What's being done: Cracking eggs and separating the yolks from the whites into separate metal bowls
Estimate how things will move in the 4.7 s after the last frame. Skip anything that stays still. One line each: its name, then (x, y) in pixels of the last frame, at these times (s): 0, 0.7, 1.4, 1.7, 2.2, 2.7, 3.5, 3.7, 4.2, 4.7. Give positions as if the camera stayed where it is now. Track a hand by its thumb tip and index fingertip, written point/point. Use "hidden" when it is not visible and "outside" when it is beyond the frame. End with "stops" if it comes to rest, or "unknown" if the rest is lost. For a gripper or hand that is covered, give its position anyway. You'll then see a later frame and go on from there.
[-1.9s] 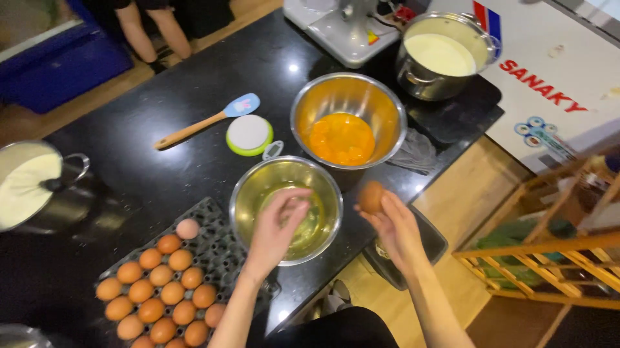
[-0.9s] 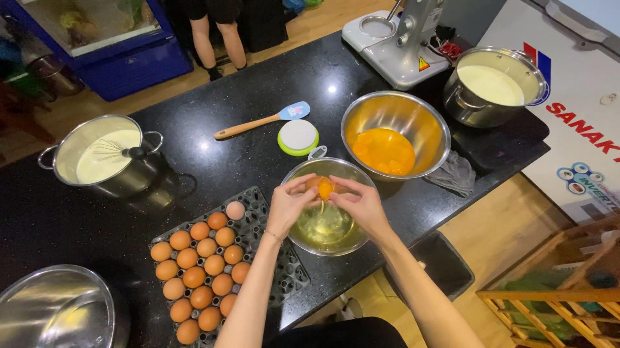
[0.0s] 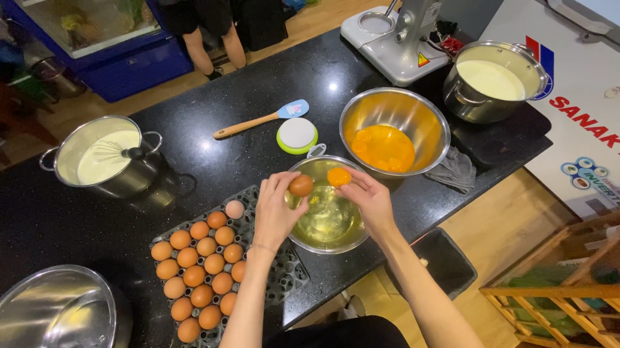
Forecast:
brown egg: (302, 186) (314, 184) (311, 182) (317, 178) (296, 188) (330, 193) (330, 210) (326, 199) (322, 192) (437, 206)
left hand: (309, 199)/(298, 171) (325, 198)/(307, 173) (321, 195)/(304, 168) (327, 190)/(311, 163) (309, 198)/(293, 177) (331, 209)/(335, 183) (335, 227)/(330, 208) (335, 209)/(321, 194) (332, 204)/(310, 192) (244, 222)/(228, 203)
right hand: (340, 187)/(345, 167) (344, 186)/(341, 168) (330, 191)/(334, 169) (329, 191)/(337, 170) (333, 185)/(340, 164) (341, 184)/(347, 162) (386, 149)/(391, 133) (404, 156)/(400, 147) (326, 201)/(330, 180) (446, 211)/(444, 204)

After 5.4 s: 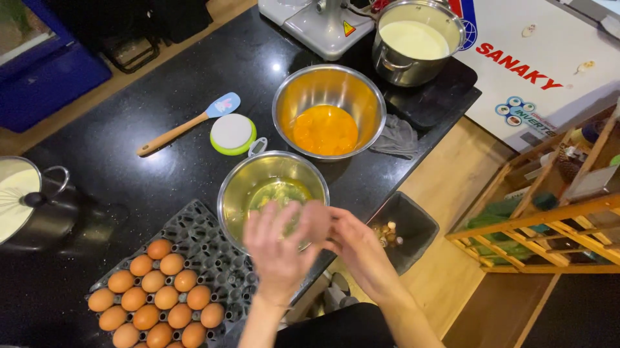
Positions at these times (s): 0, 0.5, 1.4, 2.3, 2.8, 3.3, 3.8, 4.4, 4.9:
pale pink egg: (316, 221) (402, 197) (269, 191) (260, 188) (244, 176) (228, 186) (261, 185) (243, 187) (246, 179)
left hand: (324, 228)/(299, 217) (257, 207)/(244, 196) (275, 204)/(268, 176) (260, 197)/(250, 173) (254, 183)/(234, 163) (249, 192)/(227, 172) (279, 196)/(253, 173) (257, 200)/(230, 176) (261, 192)/(232, 166)
right hand: (342, 221)/(323, 212) (393, 200)/(409, 190) (274, 198)/(274, 177) (272, 198)/(264, 173) (274, 194)/(278, 166) (281, 187)/(289, 159) (281, 185)/(270, 166) (300, 199)/(291, 188) (272, 184)/(269, 160)

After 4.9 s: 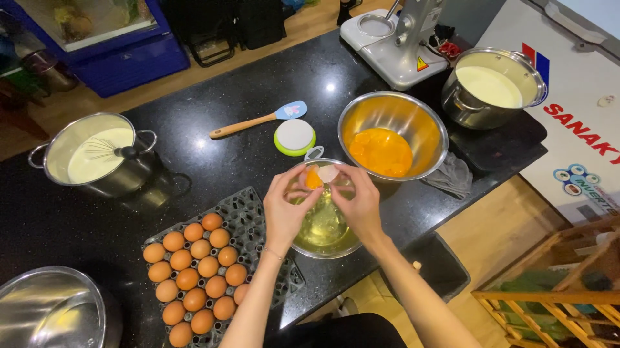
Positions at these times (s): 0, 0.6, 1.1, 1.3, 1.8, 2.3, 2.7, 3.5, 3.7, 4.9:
pale pink egg: (314, 177) (316, 175) (291, 198) (309, 196) (332, 200) (318, 221) (325, 203) (355, 196) (433, 210) hidden
brown egg: (211, 221) (211, 221) (211, 221) (211, 221) (211, 221) (211, 221) (211, 221) (211, 221) (211, 221) (391, 216)
left hand: (324, 192)/(303, 164) (329, 186)/(312, 158) (300, 213)/(292, 189) (319, 208)/(310, 187) (337, 216)/(339, 195) (324, 233)/(314, 221) (338, 214)/(318, 199) (307, 224)/(284, 200) (225, 221)/(209, 210) (347, 219)/(326, 179)
right hand: (330, 188)/(335, 166) (332, 187)/(342, 165) (341, 184)/(351, 161) (340, 184)/(349, 160) (338, 191)/(347, 166) (375, 158)/(384, 136) (409, 149)/(407, 141) (364, 196)/(356, 189) (442, 216)/(438, 207) (399, 222)/(406, 209)

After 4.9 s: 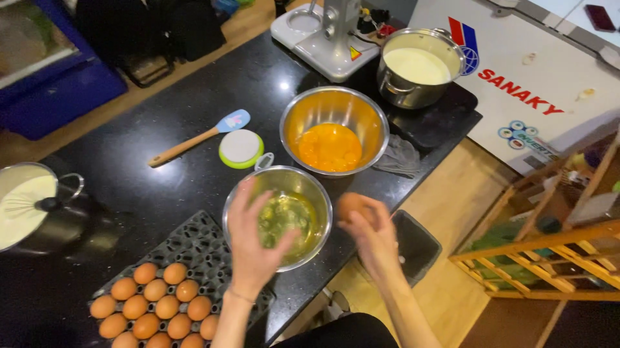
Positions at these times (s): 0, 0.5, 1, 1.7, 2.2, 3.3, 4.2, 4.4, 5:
brown egg: (353, 207) (386, 220) (285, 194) (280, 192) (278, 189) (266, 180) (251, 183) (251, 187) (269, 183)
left hand: (296, 226)/(267, 189) (255, 209)/(244, 192) (282, 211)/(276, 186) (273, 208)/(265, 189) (273, 206)/(260, 187) (244, 190)/(244, 178) (249, 199)/(220, 173) (250, 201)/(229, 179) (266, 200)/(243, 178)
right hand: (353, 215)/(359, 200) (377, 222)/(389, 210) (282, 199)/(279, 187) (272, 208)/(273, 185) (275, 203)/(272, 181) (281, 192)/(282, 170) (280, 192)/(285, 169) (280, 191)/(284, 168) (281, 189)/(272, 171)

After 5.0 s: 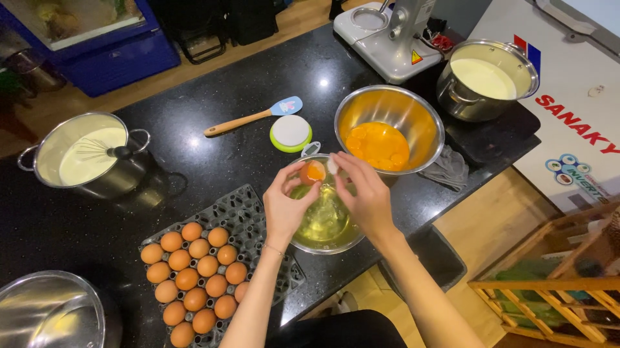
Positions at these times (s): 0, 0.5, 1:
brown egg: (312, 172) (299, 176) (311, 170)
left hand: (323, 185)/(304, 161) (310, 186)/(294, 163) (322, 180)/(307, 154)
right hand: (338, 177)/(335, 158) (334, 190)/(334, 173) (325, 183)/(333, 162)

